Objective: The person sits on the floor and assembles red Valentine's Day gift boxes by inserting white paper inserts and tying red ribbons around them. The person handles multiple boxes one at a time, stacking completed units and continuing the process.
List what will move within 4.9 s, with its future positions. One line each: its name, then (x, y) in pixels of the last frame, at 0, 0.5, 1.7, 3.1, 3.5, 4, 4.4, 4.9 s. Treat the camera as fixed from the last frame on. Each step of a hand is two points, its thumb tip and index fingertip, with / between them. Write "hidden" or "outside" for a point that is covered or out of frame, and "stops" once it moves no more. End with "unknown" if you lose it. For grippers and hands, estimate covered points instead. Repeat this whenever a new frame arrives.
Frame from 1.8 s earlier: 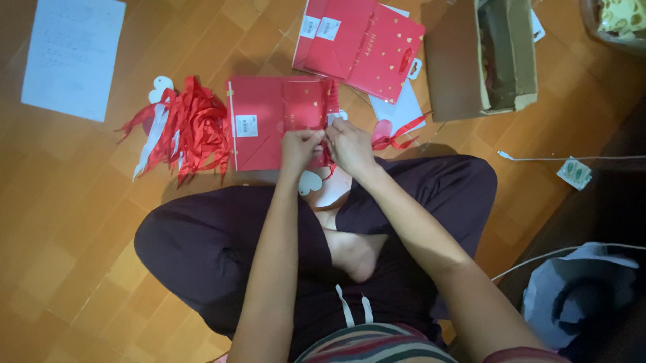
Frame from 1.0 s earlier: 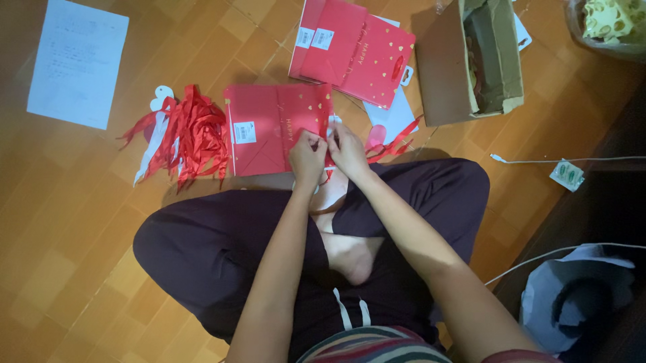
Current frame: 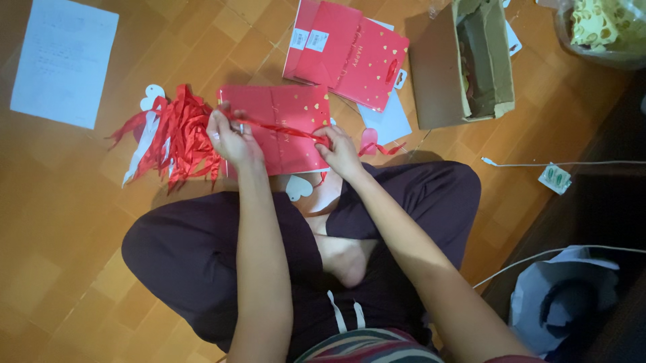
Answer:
red gift bag with gold hearts: (275, 130) (278, 132) (275, 133) (274, 137) (271, 137) (271, 143) (266, 150) (257, 136)
red satin ribbon: (285, 130) (291, 127) (312, 141) (340, 123) (321, 160) (317, 183) (314, 168) (310, 146)
left hand: (216, 113)/(220, 110) (232, 95)/(234, 88) (315, 126)/(316, 123) (318, 124)/(311, 126) (319, 129)/(311, 128) (322, 144)/(323, 138) (314, 142)/(312, 137) (300, 119)/(292, 115)
right hand: (317, 147)/(318, 136) (323, 142)/(322, 144) (335, 129)/(329, 122) (390, 112)/(386, 107) (320, 154)/(320, 149) (319, 164)/(315, 156) (316, 160)/(313, 143) (312, 157)/(325, 128)

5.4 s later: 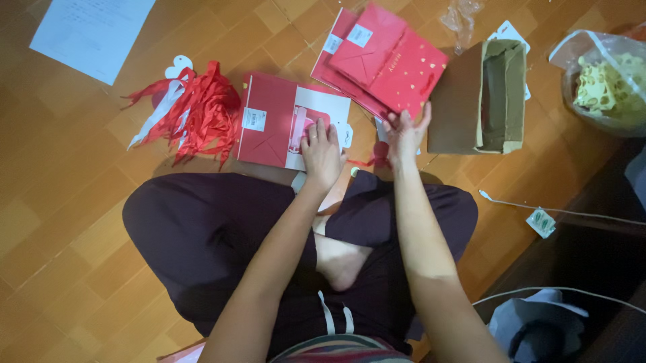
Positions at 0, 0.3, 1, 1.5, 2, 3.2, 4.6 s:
red satin ribbon: (367, 162) (367, 162) (367, 162) (352, 172) (339, 160) (348, 152) (305, 131)
left hand: (344, 155)/(329, 125) (341, 151)/(327, 127) (320, 139)/(320, 132) (325, 144)/(322, 141) (329, 142)/(328, 146) (335, 143)/(332, 140) (259, 100)/(259, 93)
right hand: (407, 111)/(425, 103) (396, 117)/(396, 112) (325, 186)/(316, 174) (339, 173)/(338, 170) (336, 149)/(339, 147) (346, 139)/(351, 125) (332, 155)/(329, 150)

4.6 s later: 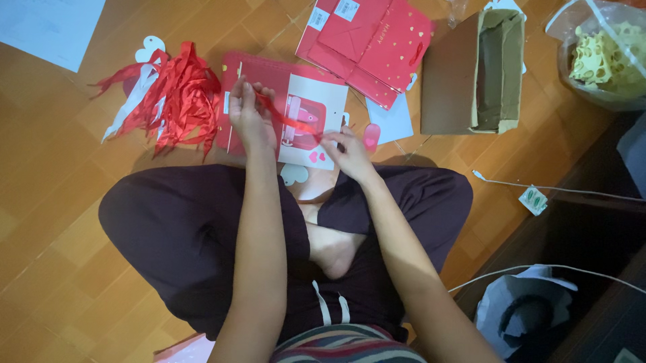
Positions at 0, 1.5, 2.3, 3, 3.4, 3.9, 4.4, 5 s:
red and white gift bag with toaster picture: (287, 114) (290, 125) (285, 126) (286, 128) (287, 125) (285, 125) stops
red satin ribbon: (295, 124) (320, 153) (320, 162) (336, 129) (341, 121) (328, 157) hidden hidden
left hand: (246, 86)/(245, 78) (322, 123)/(323, 115) (328, 123)/(329, 120) (340, 132)/(328, 124) (324, 120)/(319, 120) (321, 124)/(313, 129) (330, 129)/(323, 113) (329, 132)/(324, 118)
right hand: (325, 143)/(322, 138) (337, 135)/(349, 111) (335, 140)/(328, 128) (340, 134)/(337, 137) (364, 116)/(360, 117) (345, 136)/(338, 138) (320, 162)/(316, 134) (316, 145)/(317, 125)

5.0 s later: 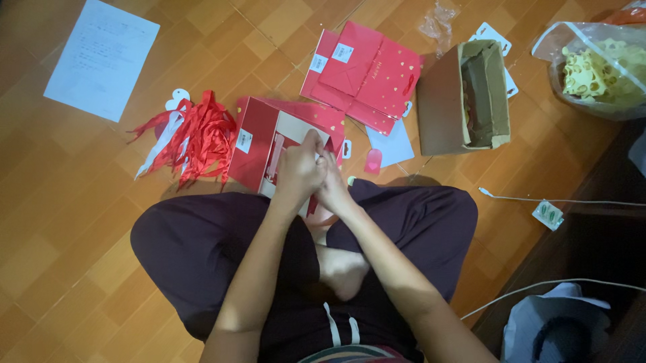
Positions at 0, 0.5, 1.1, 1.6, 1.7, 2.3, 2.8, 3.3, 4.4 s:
red and white gift bag with toaster picture: (283, 154) (270, 154) (281, 145) (367, 76) stops
red satin ribbon: hidden (314, 164) (320, 147) (404, 91) (397, 97) stops
red satin ribbon: hidden hidden hidden hidden hidden (197, 108) (326, 135) (353, 143) (356, 147)
left hand: (323, 157)/(317, 146) (300, 146)/(298, 132) (307, 139)/(301, 131) (314, 151)/(313, 146) (310, 148)/(309, 143) (216, 108)/(210, 103) (323, 140)/(324, 130) (340, 157)/(339, 144) (341, 165)/(339, 165)
right hand: (316, 171)/(315, 153) (329, 170)/(323, 156) (324, 165)/(329, 150) (401, 110)/(425, 99) (402, 119)/(421, 111) (391, 127)/(395, 117) (357, 140)/(352, 139) (358, 144)/(345, 136) (364, 143)/(363, 147)

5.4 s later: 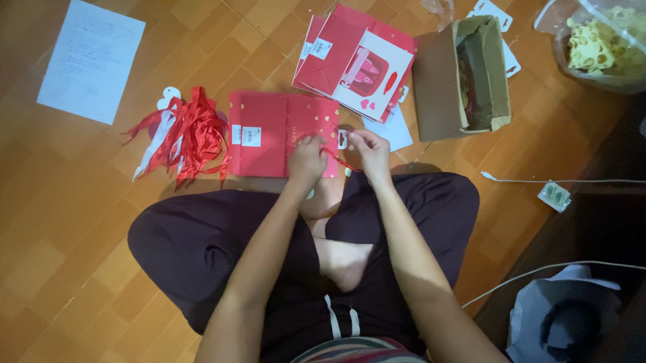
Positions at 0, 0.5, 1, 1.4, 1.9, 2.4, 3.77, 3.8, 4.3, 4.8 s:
red gift bag with gold hearts: (289, 136) (289, 136) (285, 137) (290, 136) (289, 136) (287, 142) (288, 141) (287, 141) (283, 146) (288, 154)
red satin ribbon: (341, 161) (375, 159) (356, 161) (371, 154) (371, 153) (367, 150) (319, 159) (319, 159) (321, 142) (323, 157)
left hand: (322, 154)/(323, 144) (330, 161)/(327, 145) (329, 153)/(319, 144) (319, 153)/(317, 146) (322, 152)/(322, 147) (321, 149)/(320, 148) (315, 136)/(313, 132) (316, 136)/(314, 134) (315, 135)/(312, 134) (329, 139)/(321, 140)
right hand: (352, 136)/(348, 135) (412, 121)/(417, 114) (344, 142)/(345, 138) (330, 153)/(330, 149) (330, 153)/(333, 153) (329, 150)/(332, 127) (330, 139)/(332, 128) (329, 140)/(329, 129) (327, 148)/(325, 128) (334, 143)/(334, 142)

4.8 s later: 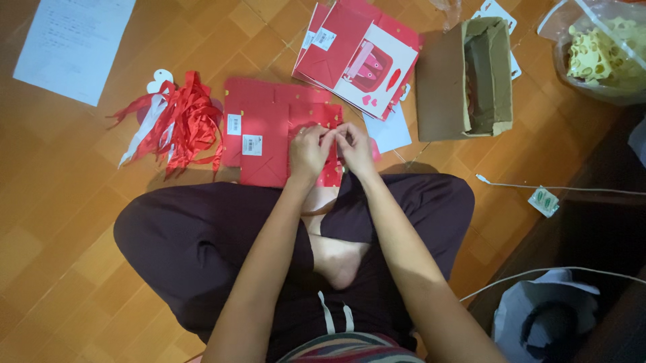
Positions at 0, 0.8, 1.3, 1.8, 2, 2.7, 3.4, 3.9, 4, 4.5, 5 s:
red and white gift bag with toaster picture: (358, 57) (358, 57) (358, 57) (362, 54) (364, 51) (351, 53) (370, 60) (386, 90) (361, 90) (309, 109) (294, 136)
red gift bag with gold hearts: (290, 145) (287, 145) (273, 128) (271, 131) (274, 128) (278, 115) (291, 89) (360, 12) (368, 10) (369, 47) (369, 47)
red satin ribbon: (394, 79) (394, 79) (394, 79) (396, 77) (399, 77) (381, 79) (395, 76) (411, 103) (396, 102) (366, 115) (336, 127)
red satin ribbon: (327, 151) (329, 125) (323, 170) (317, 157) (322, 148) (320, 145) (336, 109) (419, 57) (423, 50) (419, 70) (419, 70)
left hand: (335, 133)/(326, 133) (318, 132)/(314, 130) (321, 130)/(315, 105) (303, 125)/(300, 97) (304, 122)/(304, 95) (307, 114)/(310, 86) (318, 75)/(320, 36) (446, 1)/outside (457, 6)/outside (429, 61)/(423, 32) (342, 138)/(331, 136)
right hand: (338, 136)/(338, 136) (367, 129)/(364, 128) (326, 163)/(318, 129) (389, 102)/(395, 101) (383, 99)/(393, 106) (368, 104)/(370, 113) (379, 105)/(380, 109) (392, 128)/(391, 125) (381, 130)/(380, 125) (343, 146)/(345, 142) (340, 162)/(344, 162)

